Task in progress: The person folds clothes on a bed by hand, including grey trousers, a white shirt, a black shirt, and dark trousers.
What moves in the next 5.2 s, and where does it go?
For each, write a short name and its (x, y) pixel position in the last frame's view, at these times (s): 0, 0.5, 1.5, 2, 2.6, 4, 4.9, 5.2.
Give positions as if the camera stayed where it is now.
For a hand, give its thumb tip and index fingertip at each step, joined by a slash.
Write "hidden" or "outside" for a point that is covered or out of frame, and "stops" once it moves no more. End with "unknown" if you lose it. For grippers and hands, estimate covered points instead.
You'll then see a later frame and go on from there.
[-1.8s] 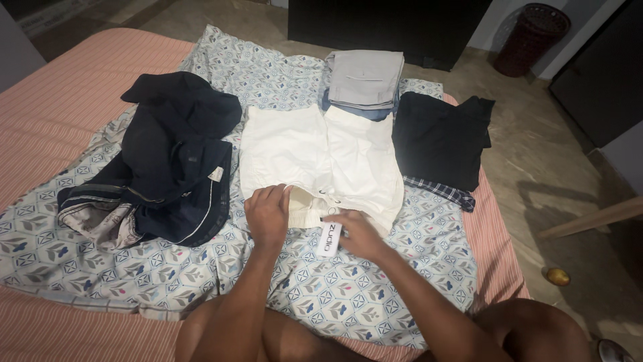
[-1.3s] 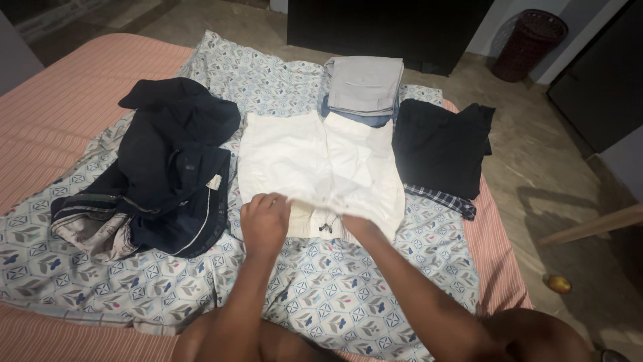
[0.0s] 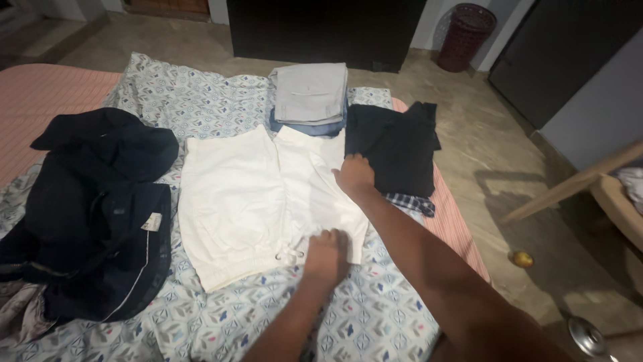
white shorts: (273, 204) (272, 203) (231, 216) (234, 210) (231, 208) (241, 212) (244, 215) (238, 213)
left hand: (351, 265)/(341, 234) (340, 241)/(330, 223) (200, 271)/(187, 274) (214, 272)/(198, 266) (221, 257)/(209, 258) (292, 257)/(251, 237) (254, 247)/(229, 226) (255, 246)/(230, 227)
right hand: (335, 168)/(350, 161) (323, 126)/(327, 131) (268, 191)/(284, 194) (303, 220)/(305, 204) (264, 275)/(275, 247) (288, 214)/(286, 213) (240, 159)/(244, 137) (205, 189)/(197, 162)

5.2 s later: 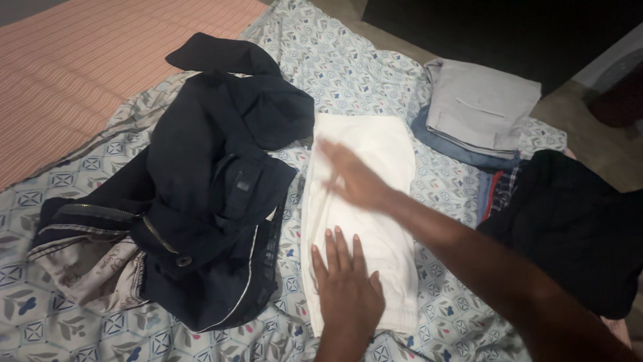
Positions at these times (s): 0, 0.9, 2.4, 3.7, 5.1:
white shorts: (362, 221) (361, 212) (387, 226) (393, 233) (381, 195)
left hand: (376, 273)/(351, 235) (382, 270)/(357, 230) (339, 239)/(361, 233) (359, 247)/(360, 223) (399, 261)/(371, 235)
right hand: (329, 175)/(329, 139) (353, 223)/(346, 186) (452, 229)/(439, 219) (469, 205)/(463, 195) (391, 127)/(396, 103)

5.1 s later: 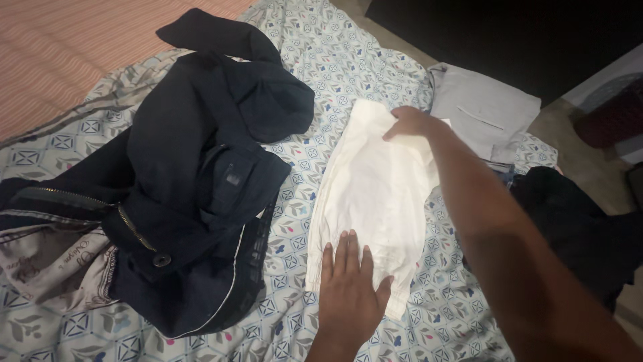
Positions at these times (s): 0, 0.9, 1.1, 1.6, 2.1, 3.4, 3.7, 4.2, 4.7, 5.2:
white shorts: (374, 206) (377, 245) (383, 249) (388, 246) (403, 257) (472, 186) (407, 255) (413, 266) (398, 266) (389, 258)
left hand: (391, 277)/(363, 248) (329, 249)/(332, 243) (327, 250)/(322, 245) (386, 267)/(360, 233) (404, 284)/(393, 256) (433, 198)/(425, 185) (368, 243)/(361, 235) (430, 280)/(416, 234) (404, 258)/(397, 222) (398, 252)/(394, 220)
right hand: (388, 138)/(395, 115) (395, 266)/(402, 241) (361, 248)/(376, 211) (363, 250)/(363, 217) (462, 291)/(463, 280) (514, 309)/(466, 281) (487, 298)/(462, 278) (451, 311)/(453, 295) (413, 276)/(414, 245) (435, 240)/(432, 226)

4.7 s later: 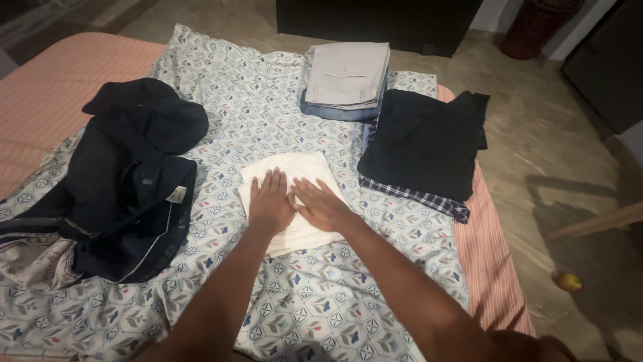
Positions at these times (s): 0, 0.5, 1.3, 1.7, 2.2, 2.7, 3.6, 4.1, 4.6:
white shorts: (292, 201) (300, 201) (290, 206) (283, 206) (288, 198) (283, 150) (284, 162) (275, 152) outside
left hand: (296, 194)/(285, 171) (294, 193)/(286, 171) (259, 247)/(272, 211) (288, 223)/(271, 195) (315, 251)/(302, 204) (265, 120)/(278, 128) (292, 196)/(276, 177) (268, 178)/(256, 171) (275, 183)/(263, 171)
right hand: (299, 202)/(296, 181) (334, 175)/(338, 167) (324, 234)/(329, 235) (301, 236)/(305, 208) (323, 208)/(323, 207) (321, 206)/(334, 156) (313, 175)/(313, 175) (320, 161)/(324, 155) (392, 17)/(389, 15)

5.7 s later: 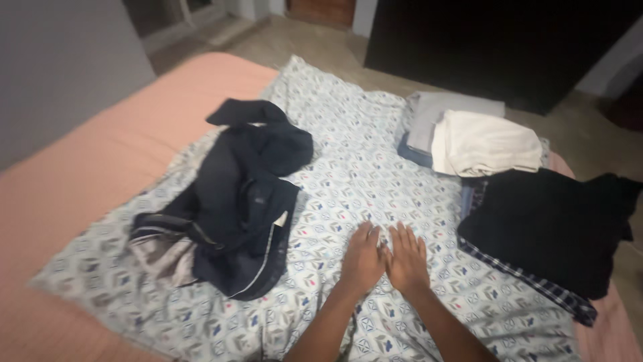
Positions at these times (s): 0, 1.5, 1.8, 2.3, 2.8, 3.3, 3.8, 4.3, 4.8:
dark navy trousers: (236, 201) (352, 227) (367, 225) (364, 237) (373, 243) (371, 235) (394, 268) (364, 179) (392, 194)
left hand: (381, 246)/(373, 227) (312, 231)/(310, 236) (300, 247)/(290, 225) (329, 276)/(320, 277) (339, 312)/(349, 293) (328, 309)/(327, 290) (314, 351)/(327, 299) (310, 158)/(307, 146) unknown
right hand: (384, 248)/(393, 228) (478, 249)/(480, 243) (507, 242)/(527, 237) (474, 254)/(476, 252) (472, 290)/(462, 271) (494, 288)/(487, 269) (554, 350)/(521, 298) (516, 194)/(518, 193) outside

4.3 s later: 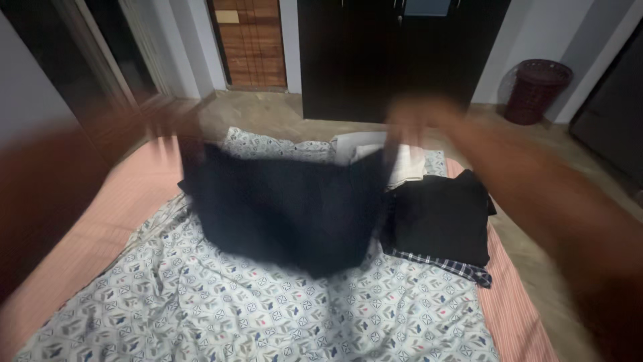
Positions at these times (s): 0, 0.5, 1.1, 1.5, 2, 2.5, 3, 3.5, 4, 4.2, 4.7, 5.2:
dark navy trousers: (289, 209) (320, 217) (350, 225) (352, 220) (354, 224) (362, 230) (362, 224) (369, 241) (372, 254) (371, 251) (370, 249) (369, 245)
right hand: (426, 197)/(430, 196) (465, 40)/(463, 35) (416, 284)/(415, 275) (403, 276)/(410, 273) (414, 307)/(413, 294) (421, 325)/(420, 312) (326, 259)/(320, 240) (315, 209)/(310, 190) (329, 150)/(341, 138) (337, 131)/(363, 114) (333, 118)/(345, 115) (332, 118)/(342, 120)

